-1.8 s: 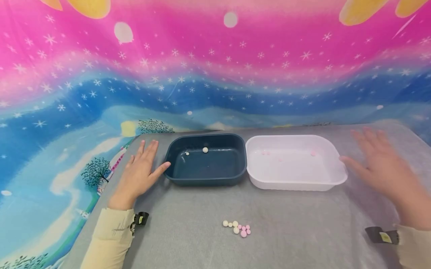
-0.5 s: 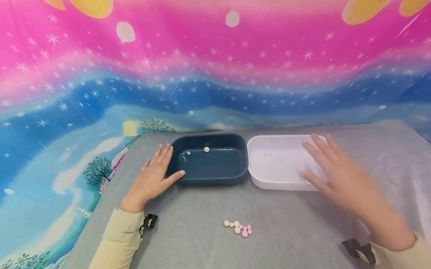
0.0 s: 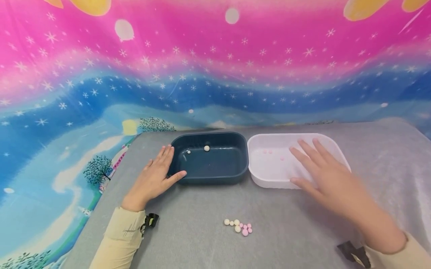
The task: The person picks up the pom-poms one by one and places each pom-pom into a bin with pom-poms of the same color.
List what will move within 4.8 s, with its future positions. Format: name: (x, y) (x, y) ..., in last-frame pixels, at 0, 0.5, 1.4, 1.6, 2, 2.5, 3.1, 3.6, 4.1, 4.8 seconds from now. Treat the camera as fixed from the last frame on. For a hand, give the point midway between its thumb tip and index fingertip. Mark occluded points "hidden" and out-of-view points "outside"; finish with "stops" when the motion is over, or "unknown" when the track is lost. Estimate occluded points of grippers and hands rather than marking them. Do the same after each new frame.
right hand: (294, 164) (280, 174) (252, 192) (243, 194) (232, 202) (233, 217) (238, 226) (242, 229) stops

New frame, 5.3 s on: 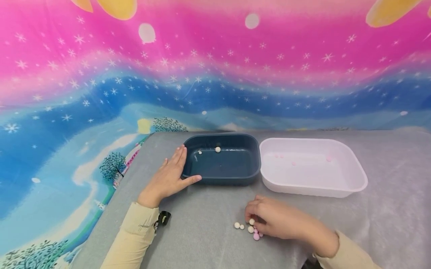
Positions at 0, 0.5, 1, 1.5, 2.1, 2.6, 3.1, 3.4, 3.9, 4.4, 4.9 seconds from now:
white pom-pom: (252, 222) (250, 221) (247, 220) (243, 217) (237, 213) (233, 205) (232, 194) (234, 189) (234, 173) (238, 161) (246, 151)
right hand: (254, 227) (253, 226) (250, 226) (246, 222) (239, 218) (235, 209) (234, 197) (236, 191) (235, 177) (239, 165) (245, 153)

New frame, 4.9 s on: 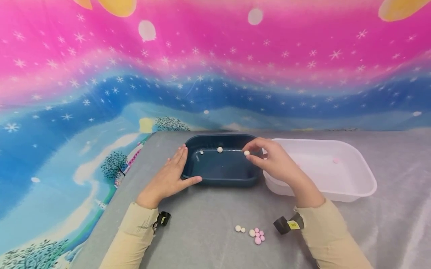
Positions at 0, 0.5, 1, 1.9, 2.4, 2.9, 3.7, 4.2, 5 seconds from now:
white pom-pom: (247, 153) (251, 151) (224, 163) stops
right hand: (247, 155) (252, 151) (257, 149) (257, 154) (246, 169) (236, 193) (236, 227) (241, 233) (244, 230)

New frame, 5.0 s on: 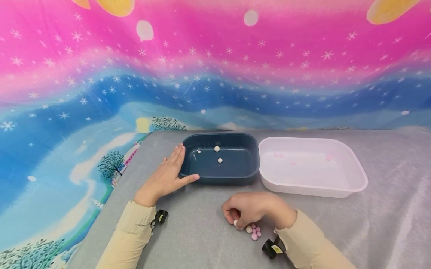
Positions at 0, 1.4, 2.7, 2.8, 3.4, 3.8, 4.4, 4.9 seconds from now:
white pom-pom: (236, 223) (234, 218) (242, 205) (243, 203) (243, 185) (243, 174) (243, 163) (242, 156)
right hand: (240, 226) (238, 226) (244, 212) (245, 209) (242, 191) (243, 180) (243, 167) (241, 160)

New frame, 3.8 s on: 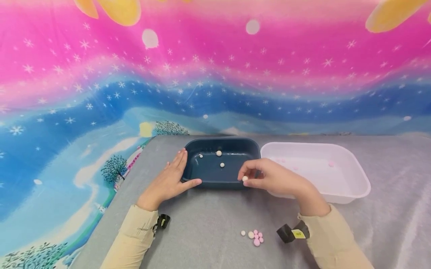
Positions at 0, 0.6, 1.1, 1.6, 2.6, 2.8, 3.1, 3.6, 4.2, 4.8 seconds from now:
white pom-pom: (245, 179) (245, 167) (244, 160) (241, 155) (223, 154) stops
right hand: (245, 184) (244, 171) (243, 164) (240, 158) (251, 153) (255, 154) (261, 159) (268, 177) (264, 197) (257, 214)

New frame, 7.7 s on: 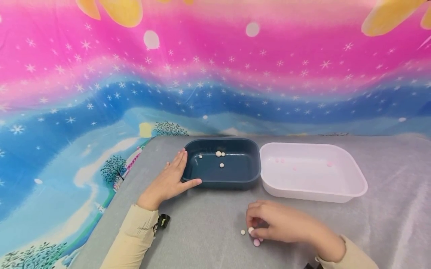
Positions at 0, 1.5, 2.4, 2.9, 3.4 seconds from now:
white pom-pom: (251, 230) (251, 216) (248, 194) (248, 185) (246, 178)
right hand: (254, 236) (254, 221) (250, 197) (250, 189) (249, 182)

